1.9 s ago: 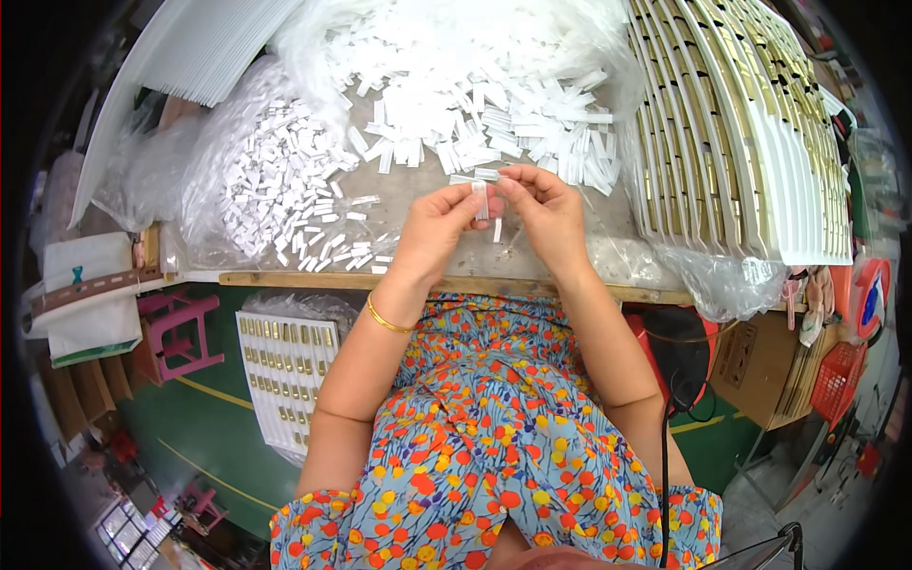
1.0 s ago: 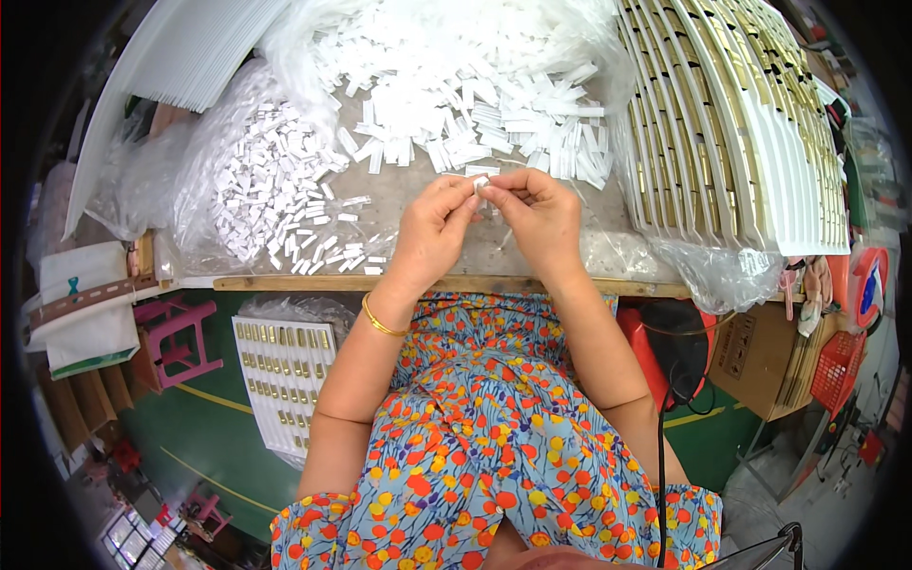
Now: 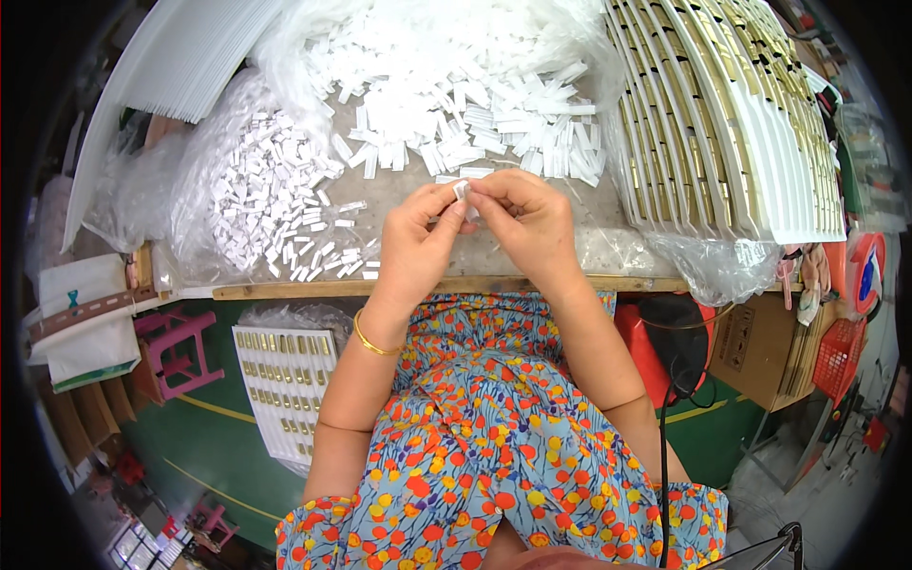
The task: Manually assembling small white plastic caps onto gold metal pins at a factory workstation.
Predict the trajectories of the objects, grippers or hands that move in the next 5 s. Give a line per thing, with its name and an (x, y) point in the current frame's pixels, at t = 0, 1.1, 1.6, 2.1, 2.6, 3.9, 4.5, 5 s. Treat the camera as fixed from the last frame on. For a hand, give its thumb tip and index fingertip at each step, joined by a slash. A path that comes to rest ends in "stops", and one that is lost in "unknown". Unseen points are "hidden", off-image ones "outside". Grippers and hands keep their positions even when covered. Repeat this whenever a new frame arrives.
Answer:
translucent white plastic sleeve: hidden hidden hidden (480, 190) (482, 198) (470, 203) (474, 202) (471, 210)
left hand: (463, 205)/(475, 187) (439, 191)/(450, 186) (448, 201)/(454, 190) (449, 198)/(460, 191) (455, 201)/(464, 193) (463, 213)/(462, 189) (466, 219)/(470, 186) (461, 205)/(472, 195)
right hand: (478, 196)/(475, 188) (465, 222)/(466, 227) (527, 130)/(540, 116) (493, 171)/(487, 171) (499, 179)/(490, 177) (477, 215)/(479, 199) stops

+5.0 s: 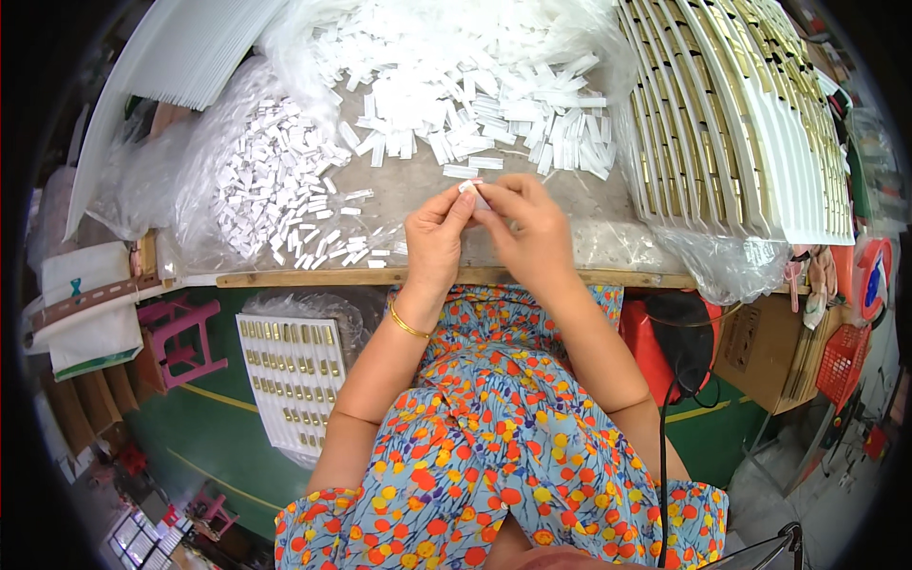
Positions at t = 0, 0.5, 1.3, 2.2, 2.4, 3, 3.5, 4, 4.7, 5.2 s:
clear plastic clip piece: (472, 192) (480, 208) (485, 223) (506, 252) (478, 223) (483, 207) (478, 220) (467, 228) (477, 226) (486, 221)
small white plastic tab: hidden hidden hidden hidden (518, 216) (511, 189) (507, 208) (504, 222) (515, 228) (517, 217)
translucent white plastic sleeve: (479, 199) (484, 211) (489, 225) (510, 253) (478, 223) (483, 207) (478, 220) (467, 228) (477, 226) (486, 221)
gold metal cap: hidden hidden hidden hidden hidden hidden (550, 211) (531, 220) (534, 226) (536, 215)
left hand: (469, 194)/(480, 184) (478, 211)/(480, 187) (485, 225)/(485, 213) (504, 260)/(509, 232) (492, 230)/(495, 218) (493, 207)/(499, 196) (488, 215)/(494, 208) (489, 226)/(492, 221) (504, 228)/(505, 227) (509, 229)/(514, 219)
right hand: (487, 204)/(487, 188) (491, 229)/(491, 221) (497, 241)/(503, 234) (556, 276)/(561, 257) (835, 179)/(837, 173) (771, 80)/(774, 73) (556, 223)/(558, 205) (540, 228)/(538, 212) (552, 229)/(543, 213) (554, 222)/(547, 207)

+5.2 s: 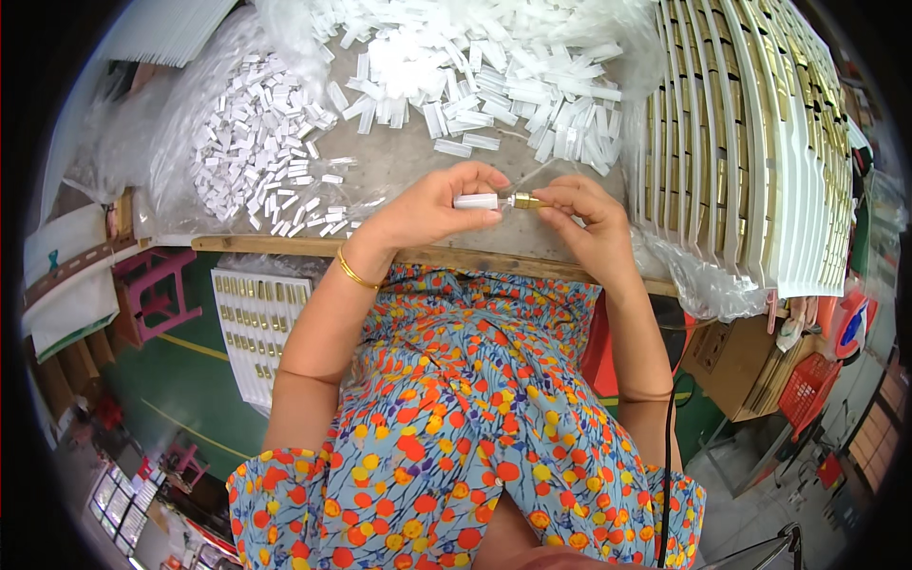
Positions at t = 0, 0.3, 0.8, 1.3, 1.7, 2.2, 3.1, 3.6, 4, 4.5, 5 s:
clear plastic clip piece: (476, 201) (476, 210) (478, 216) (480, 226) (480, 232) (498, 204) (485, 191) (483, 196) (499, 202) (492, 195) (285, 225)
translucent white plastic sleeve: (476, 201) (476, 210) (478, 216) (480, 226) (480, 232) (498, 204) (485, 191) (483, 196) (499, 202) (492, 195) (285, 225)
gold metal cap: (529, 201) (513, 213) (510, 220) (520, 229) (518, 235) (528, 185) (499, 210) (481, 234) (508, 234) (504, 226) (314, 224)
left hand: (499, 214)/(505, 202) (492, 218)/(492, 213) (494, 228)/(493, 219) (497, 239)/(500, 225) (502, 243)/(502, 234) (509, 205)/(511, 197) (478, 174)/(486, 177) (477, 174)/(494, 190) (490, 181)/(498, 196) (482, 181)/(493, 190) (273, 228)/(275, 215)
right hand: (546, 211)/(542, 195) (532, 220)/(527, 204) (531, 229)/(525, 218) (531, 235)/(527, 215) (528, 241)/(523, 222) (530, 187)/(521, 180) (499, 216)/(494, 219) (495, 187)/(491, 177) (504, 182)/(501, 183) (497, 175)/(502, 178) (570, 142)/(557, 129)

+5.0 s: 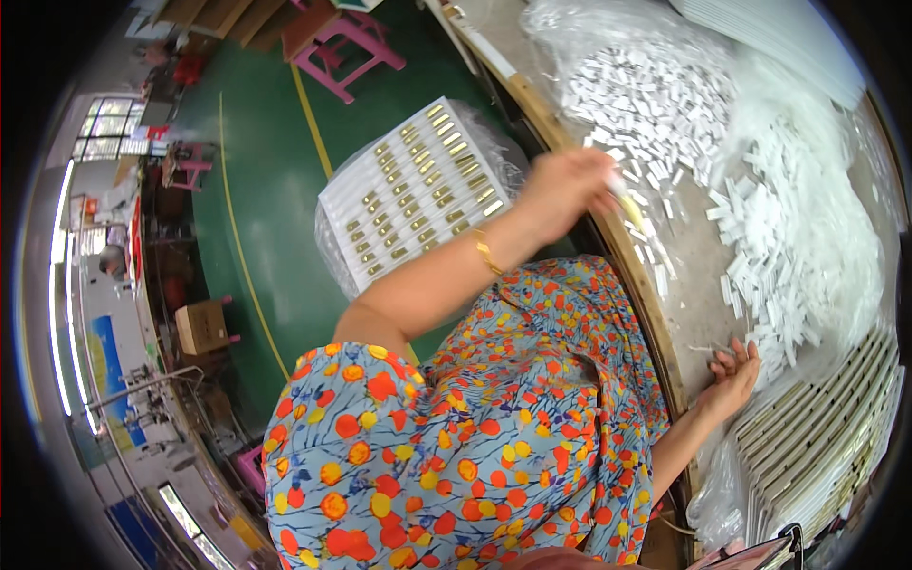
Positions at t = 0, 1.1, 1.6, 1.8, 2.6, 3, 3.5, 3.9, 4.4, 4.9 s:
clear plastic clip piece: hidden hidden hidden hidden hidden (706, 226) (702, 225) (714, 297) (739, 313) (740, 312)
small white plastic tab: hidden hidden hidden hidden hidden hidden hidden (682, 300) (714, 344) (715, 361)
left hand: (608, 171)/(616, 168) (375, 203)/(375, 200) (432, 95)/(417, 84) (592, 109)/(589, 81) (728, 264)/(732, 254) (702, 236)/(705, 226) (704, 224)/(701, 221) (713, 308)/(715, 303) (737, 323)/(743, 311) (736, 323)/(742, 313)
right hand: (755, 359)/(751, 342) (759, 365)/(755, 356) (738, 322)/(743, 317) (733, 326)/(746, 317) (736, 317)/(740, 308) (708, 305)/(720, 296) (686, 322)/(688, 320) (731, 334)/(736, 322) (743, 330)/(744, 323) (730, 336)/(742, 327)

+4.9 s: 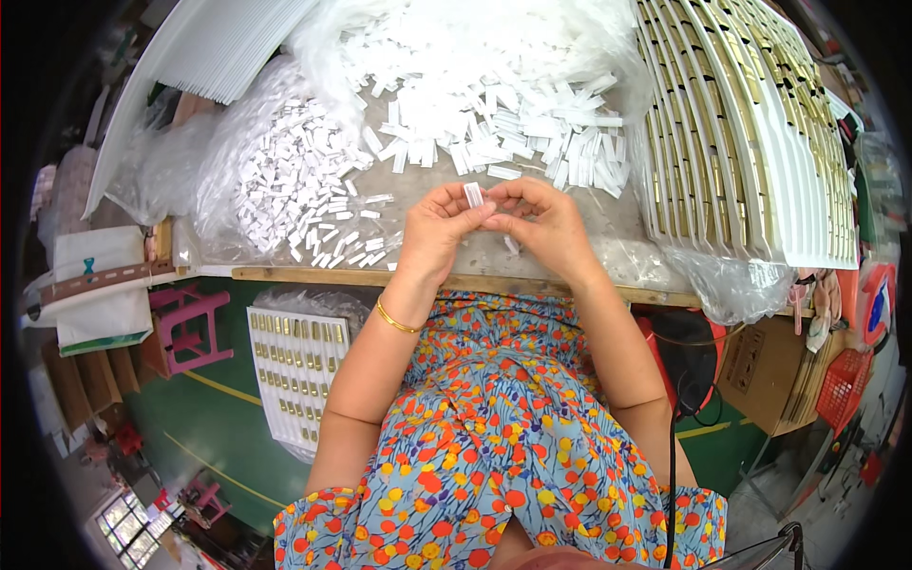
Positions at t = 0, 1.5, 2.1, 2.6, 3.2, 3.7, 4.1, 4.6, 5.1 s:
clear plastic clip piece: (473, 195) (494, 199) (493, 202) (492, 201) (485, 203) (489, 201) (472, 204) (488, 193) (491, 200)
small white plastic tab: (510, 244) hidden hidden hidden (501, 243) (507, 244) (489, 241) (509, 228) (510, 239)
translucent white plastic sleeve: hidden hidden hidden hidden hidden hidden hidden (536, 183) (514, 195)
right hand: (491, 218)/(492, 197) (506, 205)/(504, 192) (509, 206)/(502, 193) (508, 210)/(505, 192) (501, 221)/(496, 220) (496, 223)/(499, 228) (538, 151)/(555, 144) (539, 193)/(544, 180) (522, 207)/(521, 187)

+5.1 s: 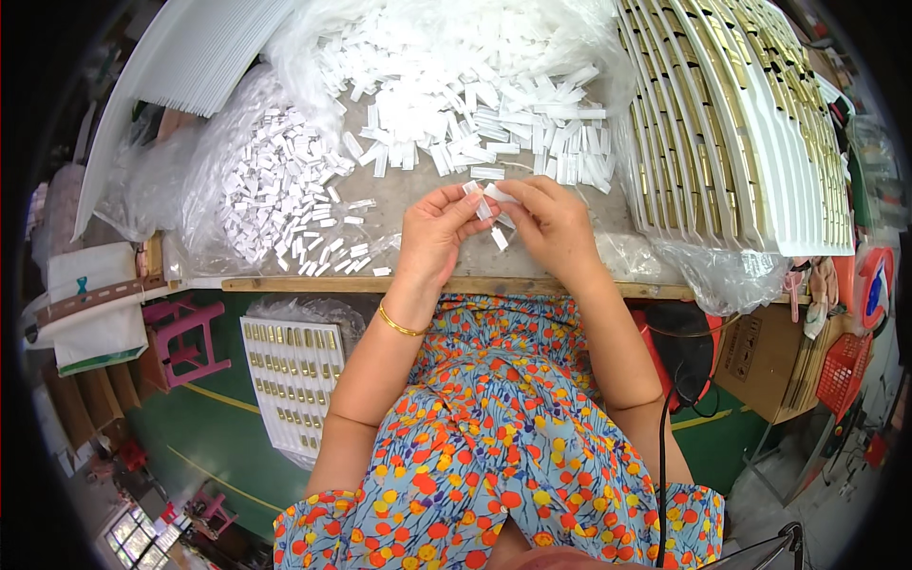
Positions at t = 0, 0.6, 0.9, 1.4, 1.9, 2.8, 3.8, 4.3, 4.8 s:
clear plastic clip piece: (477, 199) (482, 191) (481, 190) (481, 191) (485, 191) (482, 209) (488, 249) (495, 252) (481, 252)
small white plastic tab: (499, 238) hidden hidden hidden hidden hidden hidden hidden (521, 250)
translucent white plastic sleeve: (500, 194) (492, 199) (489, 200) (490, 199) (487, 196) (488, 218) (493, 250) (498, 252) (481, 252)
left hand: (472, 194)/(480, 189) (483, 204)/(483, 190) (482, 206)/(482, 189) (481, 207)/(482, 191) (483, 213)/(486, 190) (475, 207)/(486, 200) (487, 256)/(483, 246) (494, 256)/(487, 242) (501, 268)/(512, 240)
right hand: (509, 205)/(507, 185) (501, 213)/(499, 189) (502, 215)/(499, 191) (500, 216)/(497, 193) (498, 211)/(497, 190) (483, 236)/(484, 234) (501, 264)/(498, 256) (512, 266)/(519, 260) (760, 266)/(764, 238)

